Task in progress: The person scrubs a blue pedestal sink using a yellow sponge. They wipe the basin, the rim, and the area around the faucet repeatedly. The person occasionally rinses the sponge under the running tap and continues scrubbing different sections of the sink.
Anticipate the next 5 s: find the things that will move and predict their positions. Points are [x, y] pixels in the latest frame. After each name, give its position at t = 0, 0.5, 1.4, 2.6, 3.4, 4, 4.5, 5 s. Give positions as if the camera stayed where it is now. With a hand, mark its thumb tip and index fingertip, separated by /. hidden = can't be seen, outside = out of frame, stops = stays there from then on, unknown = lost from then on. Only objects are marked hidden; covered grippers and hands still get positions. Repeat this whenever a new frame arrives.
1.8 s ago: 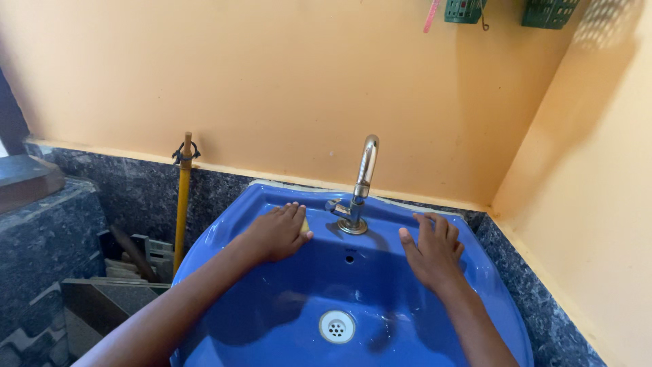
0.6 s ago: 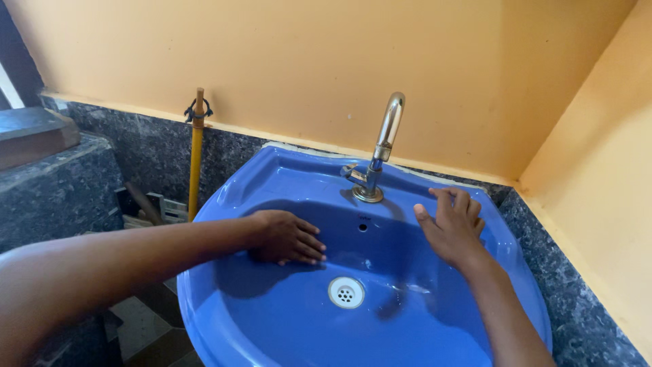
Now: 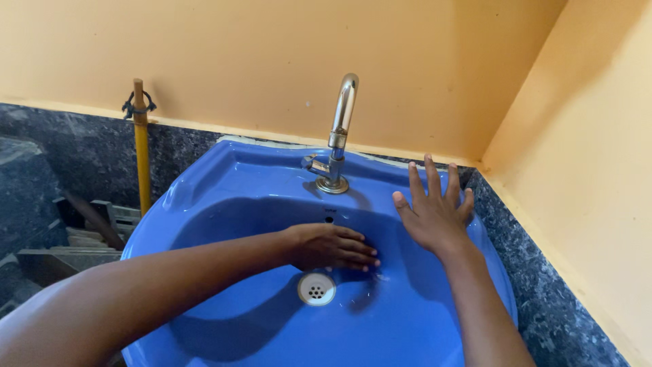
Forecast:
yellow sponge: hidden hidden hidden [374, 283] [426, 323] [371, 324] [315, 320] [250, 298]
left hand: [332, 266]/[369, 267] [335, 266]/[370, 261] [330, 256]/[370, 253] [360, 306]/[362, 291] [413, 341]/[420, 303] [343, 337]/[391, 320] [289, 331]/[330, 319] [231, 299]/[265, 290]
right hand: [397, 198]/[414, 169] [406, 193]/[423, 168] [428, 194]/[447, 172] [439, 184]/[451, 181] [442, 182]/[450, 185] [438, 185]/[445, 182] [439, 183]/[445, 184] [428, 181]/[441, 183]

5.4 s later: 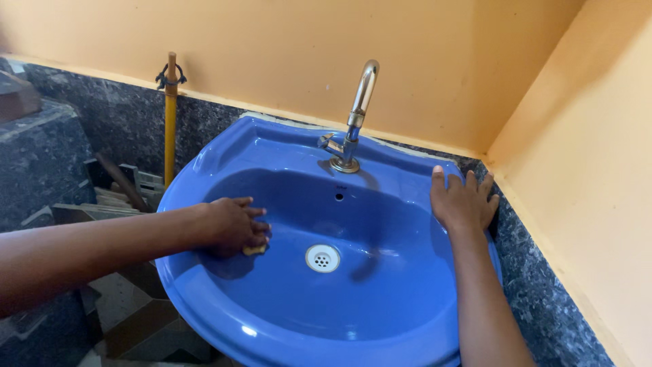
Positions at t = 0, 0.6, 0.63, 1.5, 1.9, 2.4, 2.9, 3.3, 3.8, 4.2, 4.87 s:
yellow sponge: [255, 247] [284, 183] [284, 183] [298, 169] [289, 165] [273, 166] [259, 166] [321, 190] [374, 174] [376, 177] [389, 170]
left hand: [241, 242]/[264, 237] [272, 198]/[298, 207] [271, 199]/[298, 207] [275, 179]/[293, 150] [272, 183]/[289, 153] [239, 153]/[236, 125] [233, 148]/[229, 134] [237, 151]/[230, 137] [240, 161]/[242, 134] [256, 154]/[243, 129] [282, 171]/[277, 153]
right hand: [438, 171]/[451, 174] [436, 175]/[449, 179] [436, 175]/[449, 179] [438, 173]/[451, 177] [439, 175]/[452, 178] [426, 175]/[445, 174] [258, 172]/[256, 146] [318, 204]/[312, 184] [373, 179]/[372, 164] [378, 183]/[378, 175] [380, 166]/[390, 160]

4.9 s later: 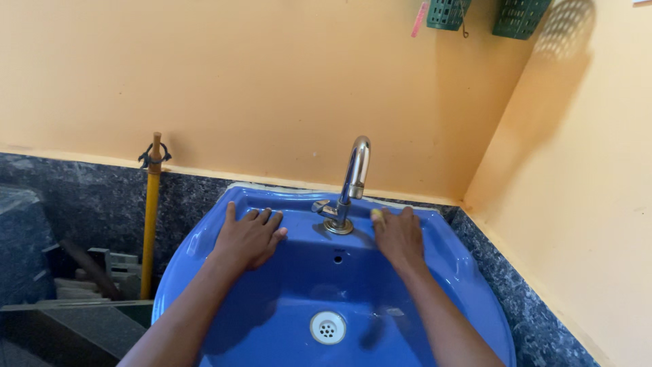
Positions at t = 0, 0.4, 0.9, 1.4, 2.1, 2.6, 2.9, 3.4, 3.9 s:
yellow sponge: [379, 216] [435, 220] [422, 227] [448, 275] [437, 345] [426, 346] [439, 261] [446, 315] [466, 328]
left hand: [281, 230]/[272, 212] [282, 228]/[272, 211] [283, 226]/[269, 221] [258, 268]/[250, 239] [262, 313]/[237, 270] [263, 310]/[238, 270] [252, 315]/[245, 256] [247, 303]/[240, 247] [252, 289]/[226, 235]
right hand: [373, 216]/[381, 209] [425, 224]/[438, 212] [422, 235]/[438, 219] [454, 289]/[453, 266] outside/[441, 346] outside/[434, 346] [446, 280]/[441, 250] [458, 330]/[447, 303] [484, 342]/[463, 325]

